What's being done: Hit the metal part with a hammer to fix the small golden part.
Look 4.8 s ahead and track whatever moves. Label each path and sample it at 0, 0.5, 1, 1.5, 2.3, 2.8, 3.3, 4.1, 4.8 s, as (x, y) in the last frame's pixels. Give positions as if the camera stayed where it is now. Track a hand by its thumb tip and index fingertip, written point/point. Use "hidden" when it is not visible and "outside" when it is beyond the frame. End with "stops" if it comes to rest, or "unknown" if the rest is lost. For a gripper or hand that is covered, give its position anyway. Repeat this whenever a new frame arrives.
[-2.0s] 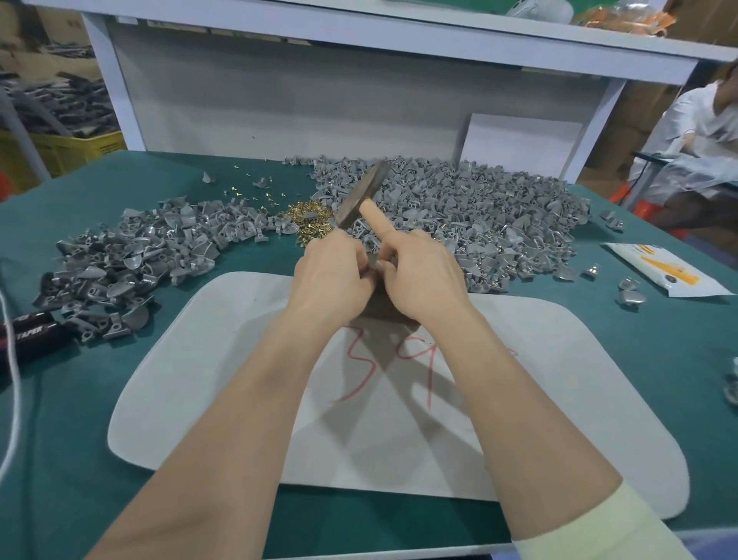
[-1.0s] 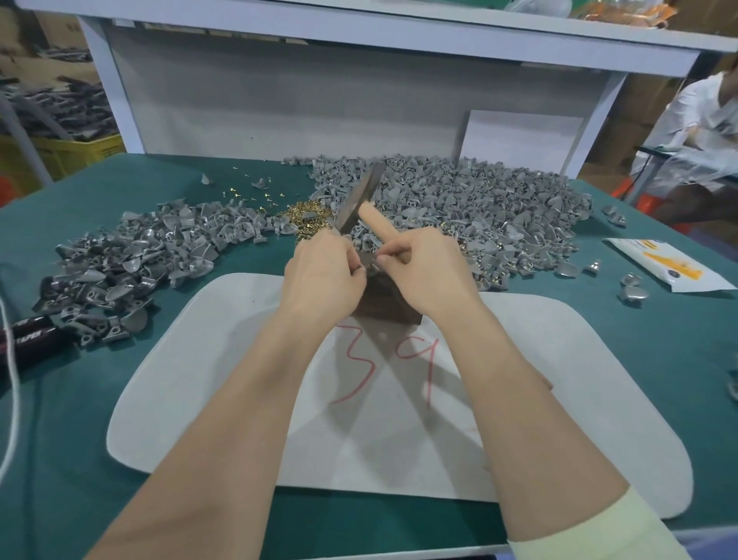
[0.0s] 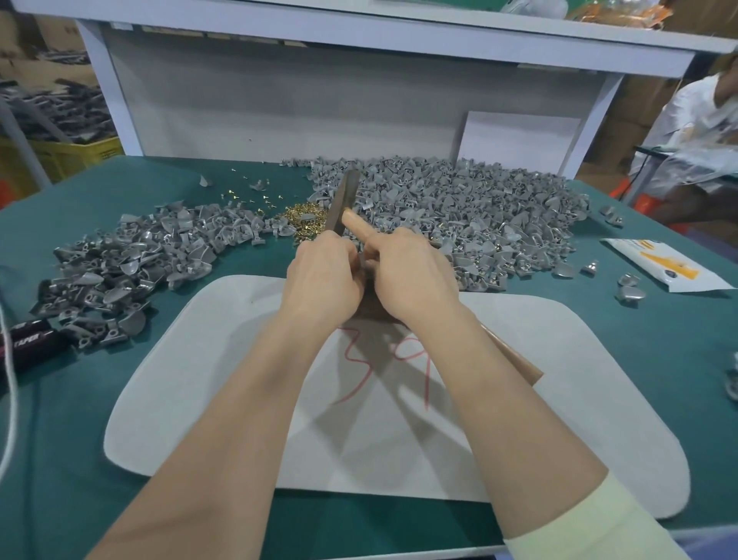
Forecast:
hammer with wooden handle: (360, 226) (397, 208) (377, 211) (380, 207) (379, 237) (396, 204) (372, 227) (377, 223) (392, 208)
small grey metal part: (367, 264) (350, 263) (343, 260) (343, 259) (343, 263) (373, 270) (371, 266) (374, 265) (355, 264)
left hand: (356, 264)/(353, 273) (340, 261)/(336, 267) (335, 259)/(330, 265) (334, 260)/(330, 275) (335, 260)/(332, 269) (362, 270)/(362, 272) (369, 271)/(367, 276) (372, 270)/(366, 276) (348, 264)/(345, 268)
right hand: (376, 256)/(357, 235) (415, 230)/(412, 194) (401, 229)/(384, 194) (406, 232)/(387, 199) (404, 245)/(380, 214) (401, 245)/(385, 240) (375, 256)/(368, 249) (382, 257)/(372, 235) (409, 233)/(405, 189)

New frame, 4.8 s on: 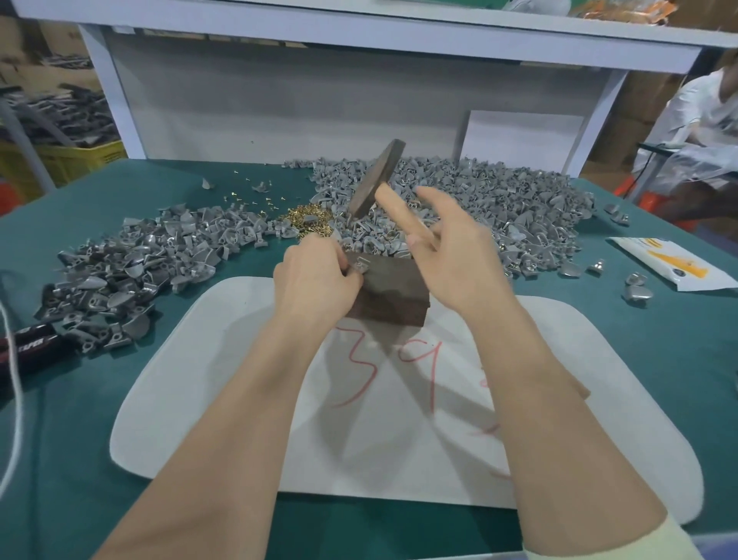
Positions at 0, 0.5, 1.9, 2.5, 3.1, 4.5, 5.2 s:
hammer with wooden handle: (395, 209) (380, 207) (372, 226) stops
small grey metal part: (359, 266) (362, 266) (370, 266) stops
left hand: (351, 266)/(348, 270) (355, 268)/(347, 276) (368, 272)/(367, 276) stops
right hand: (412, 234)/(408, 190) (407, 239)/(362, 214) (378, 250)/(365, 234) (385, 252)/(363, 232) (378, 255)/(365, 237) (372, 255)/(371, 257) (375, 252)/(368, 248)

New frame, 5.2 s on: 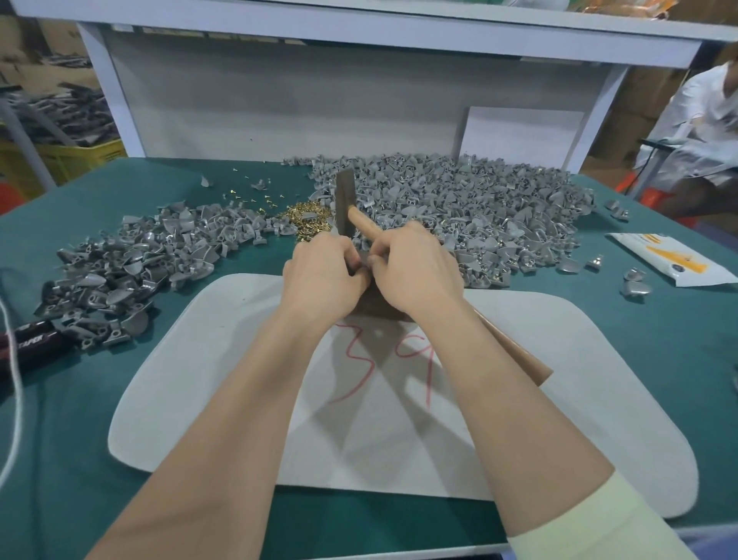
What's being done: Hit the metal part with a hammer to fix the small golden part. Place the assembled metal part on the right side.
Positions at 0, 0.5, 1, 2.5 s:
hammer with wooden handle: (366, 224) (373, 215) (382, 215) (381, 263)
small grey metal part: (367, 261) (367, 259) (347, 258) hidden
left hand: (365, 268)/(361, 273) (357, 264)/(355, 269) (340, 259)/(336, 263) (394, 181)/(389, 186)
right hand: (373, 249)/(366, 245) (384, 244)/(363, 237) (406, 233)/(386, 203) (387, 267)/(381, 261)

